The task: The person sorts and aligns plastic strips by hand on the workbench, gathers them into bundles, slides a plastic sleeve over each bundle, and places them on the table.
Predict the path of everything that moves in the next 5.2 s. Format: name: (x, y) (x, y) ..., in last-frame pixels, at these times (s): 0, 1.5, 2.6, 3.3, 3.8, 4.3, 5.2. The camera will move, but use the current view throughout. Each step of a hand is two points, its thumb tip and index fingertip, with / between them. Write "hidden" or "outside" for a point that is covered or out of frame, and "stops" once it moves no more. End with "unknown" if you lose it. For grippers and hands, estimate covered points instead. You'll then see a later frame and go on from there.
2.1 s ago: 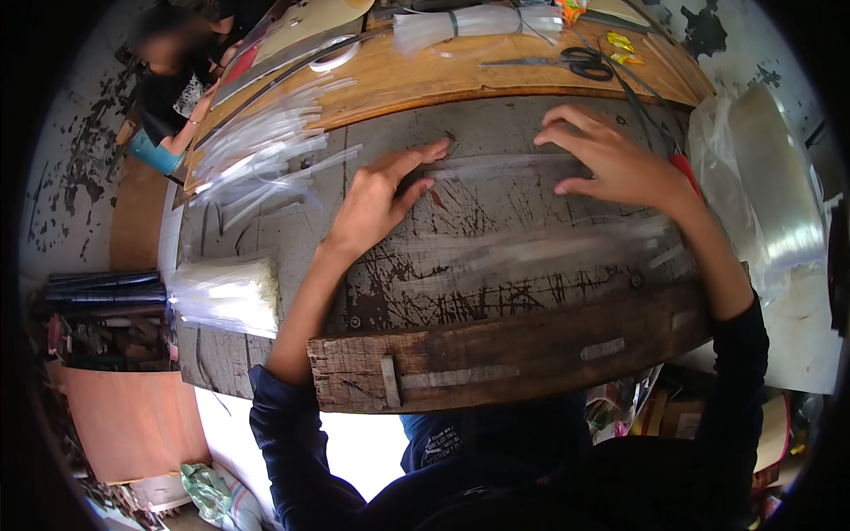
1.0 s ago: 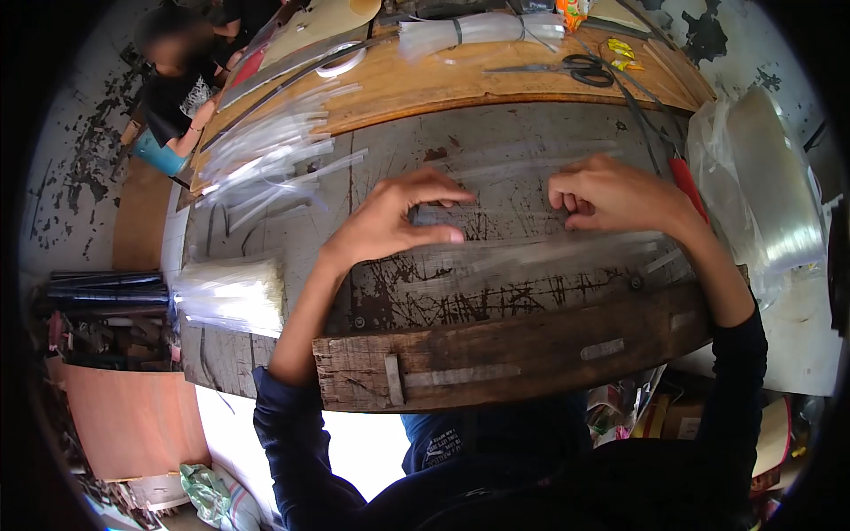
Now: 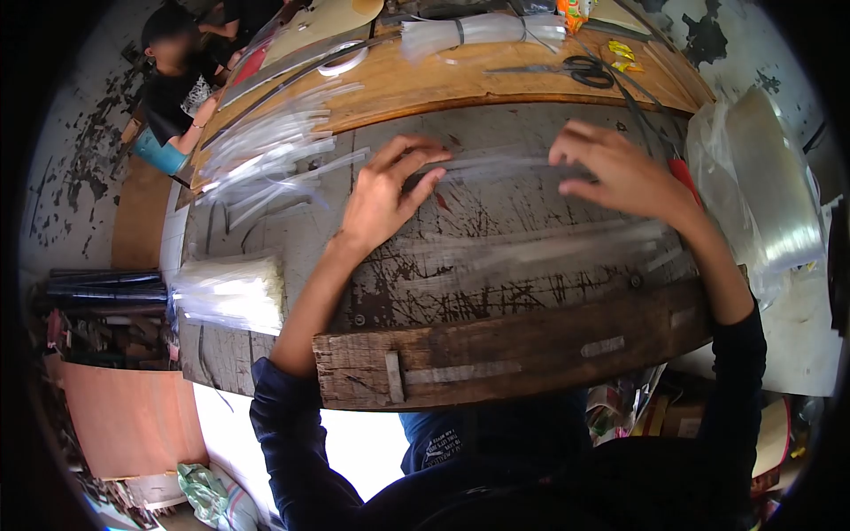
clear plastic strip: hidden (494, 174) (506, 199) (494, 170) (497, 160) hidden hidden
left hand: (436, 170)/(446, 152) (434, 190)/(445, 165) (460, 213)/(474, 186) (437, 183)/(445, 164) (426, 177)/(427, 159) (440, 189)/(445, 148) (462, 235)/(480, 205)
right hand: (566, 179)/(571, 162) (561, 187)/(563, 172) (552, 203)/(557, 197) (547, 178)/(549, 168) (562, 161)/(563, 152) (604, 247)/(596, 221) (556, 232)/(560, 228)

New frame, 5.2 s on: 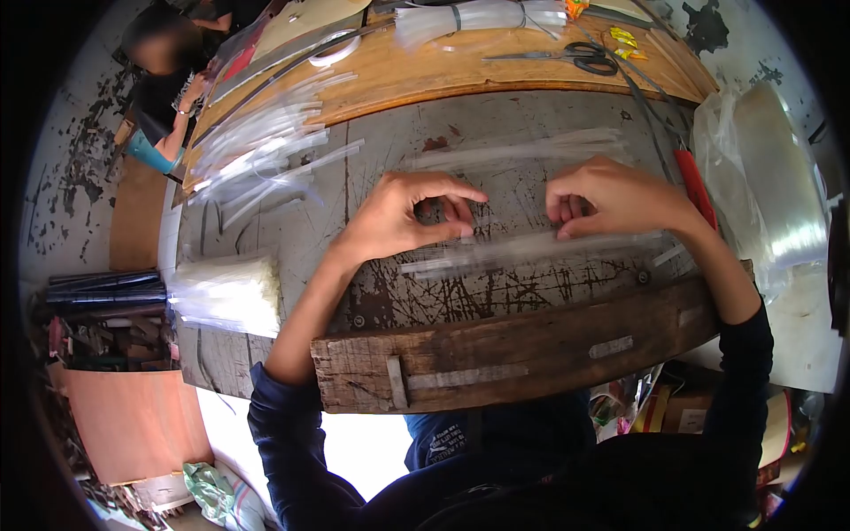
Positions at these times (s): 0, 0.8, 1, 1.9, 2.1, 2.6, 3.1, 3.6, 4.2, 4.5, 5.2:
clear plastic strip: hidden (513, 199) (505, 188) (498, 165) (495, 155) hidden hidden hidden hidden hidden hidden
clear plastic strip: hidden hidden hidden hidden hidden hidden (508, 210) (500, 190) (500, 208) (496, 148) hidden
left hand: (463, 230)/(482, 199) (465, 223)/(482, 195) (464, 210)/(481, 188) (447, 183)/(454, 156) (441, 175)/(450, 154) (472, 243)/(494, 209) (474, 233)/(496, 207) (458, 203)/(464, 180) (459, 205)/(465, 195) (426, 164)/(426, 154) (462, 229)/(487, 199)
right hand: (561, 227)/(565, 222) (555, 209)/(567, 204) (546, 203)/(552, 203) (551, 166)/(545, 171) (555, 155)/(541, 150) (556, 237)/(545, 220) (548, 217)/(552, 205) (534, 194)/(539, 184) (538, 216)/(543, 218) (570, 155)/(568, 154) (562, 228)/(558, 213)

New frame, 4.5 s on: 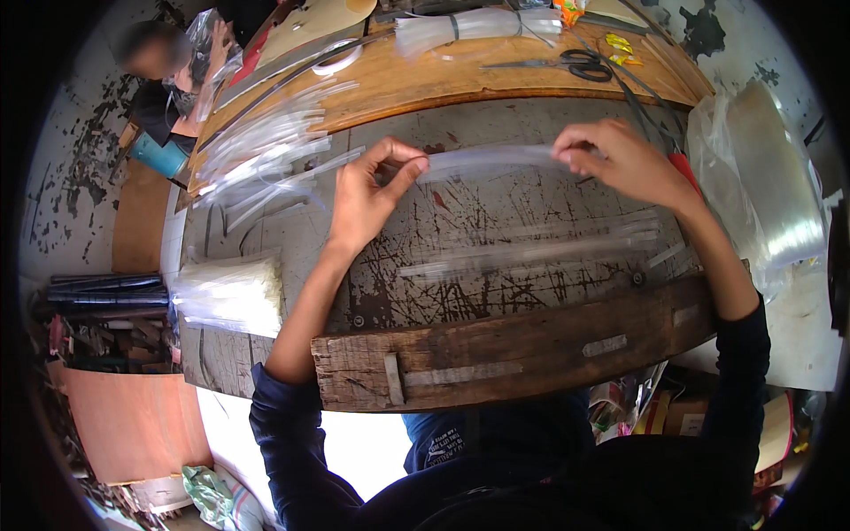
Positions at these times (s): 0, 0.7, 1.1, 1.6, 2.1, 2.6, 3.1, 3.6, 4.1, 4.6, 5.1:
clear plastic strip: hidden hidden (507, 226) (504, 226) (497, 187) hidden hidden hidden hidden hidden hidden
clear plastic strip: hidden hidden hidden hidden hidden hidden (502, 245) (498, 243) (494, 240) (487, 240) (483, 173)
left hand: (425, 169)/(425, 160) (459, 232)/(484, 202) (464, 237)/(481, 216) (463, 233)/(474, 210) (444, 196)/(448, 180) (465, 236)/(482, 211) (461, 250)/(484, 220) (461, 249)/(483, 224) (453, 243)/(483, 223) (459, 233)/(479, 205) (434, 182)/(439, 176)
right hand: (563, 159)/(562, 158) (556, 230)/(552, 215) (551, 226)/(553, 215) (546, 232)/(547, 217) (550, 193)/(559, 181) (547, 256)/(545, 241) (546, 237)/(547, 227) (537, 242)/(545, 229) (527, 246)/(534, 229) (520, 244)/(524, 230) (533, 175)/(536, 165)

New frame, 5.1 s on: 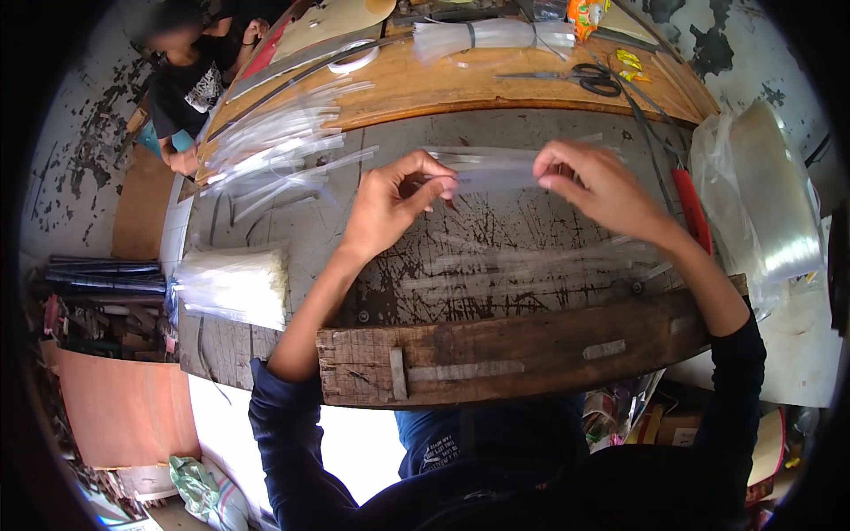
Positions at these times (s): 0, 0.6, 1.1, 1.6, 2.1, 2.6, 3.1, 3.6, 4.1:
clear plastic strip: hidden (504, 256) (504, 230) (502, 216) (502, 153) hidden hidden hidden hidden
clear plastic strip: hidden hidden hidden hidden hidden (507, 255) (508, 215) (500, 154) hidden
left hand: (446, 184)/(451, 179) (469, 253)/(492, 229) (468, 251)/(490, 227) (465, 237)/(486, 205) (442, 180)/(449, 159) (455, 191)/(460, 172) (463, 218)/(480, 205) (436, 168)/(443, 148) (461, 246)/(482, 221)
right hand: (542, 183)/(545, 174) (537, 272)/(532, 253) (534, 242)/(541, 233) (538, 226)/(545, 216) (549, 156)/(562, 152) (543, 258)/(551, 244) (544, 222)/(553, 222) (562, 173)/(567, 166) (538, 238)/(535, 226)

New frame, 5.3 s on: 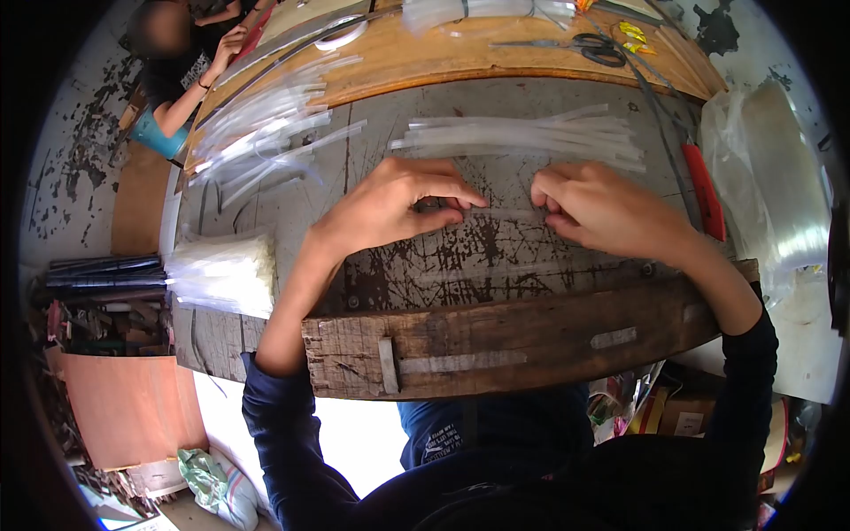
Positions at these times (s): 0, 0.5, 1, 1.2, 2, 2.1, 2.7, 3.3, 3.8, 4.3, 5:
clear plastic strip: (507, 214) (497, 124) (517, 98) (517, 98) (517, 98) (517, 98) (517, 98) (517, 98) (517, 98) (517, 98) hidden
clear plastic strip: hidden hidden (526, 255) (526, 231) (514, 145) (507, 141) hidden hidden hidden hidden hidden
short clear plastic strip: (672, 249) (672, 249) (672, 249) (672, 249) (672, 249) (672, 249) (655, 259) (482, 217) (424, 247) (475, 209) hidden
left hand: (457, 227)/(486, 201) (420, 135)/(421, 128) (450, 178)/(455, 152) (465, 268)/(495, 217) (427, 139)/(446, 125) (424, 135)/(438, 122) (400, 114)/(415, 95) (305, 181)/(309, 163) (439, 187)/(428, 148) (450, 233)/(451, 218) (469, 179)/(480, 95)
right hand: (553, 221)/(554, 202) (576, 142)/(586, 139) (574, 261)/(564, 238) (576, 234)/(575, 214) (607, 163)/(607, 141) (647, 242)/(637, 214) (648, 274)/(646, 257) (541, 231)/(535, 222) (488, 238)/(497, 220) (523, 206)/(535, 200) (581, 174)/(582, 119)

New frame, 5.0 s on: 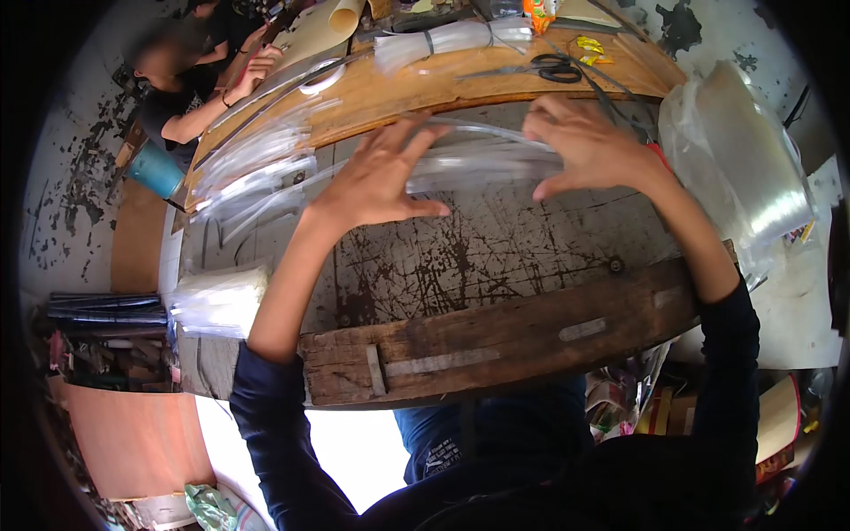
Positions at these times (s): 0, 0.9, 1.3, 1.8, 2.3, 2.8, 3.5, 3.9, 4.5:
bundle of clear plastic strips: (485, 159) (490, 178) (486, 167) (481, 138) (407, 49) (478, 25) (464, 20) (476, 15) (432, 24)
left hand: (440, 204)/(443, 128) (446, 196)/(458, 167) (429, 194)/(440, 156) (421, 88)/(506, 141) outside outside outside outside outside
right hand: (541, 187)/(539, 136) (526, 183)/(522, 161) (528, 191)/(537, 188) (449, 153)/(466, 166) (412, 133)/(435, 149) (450, 122)/(467, 131) (443, 109)/(456, 127) (447, 102)/(456, 121) (443, 121)/(474, 136)

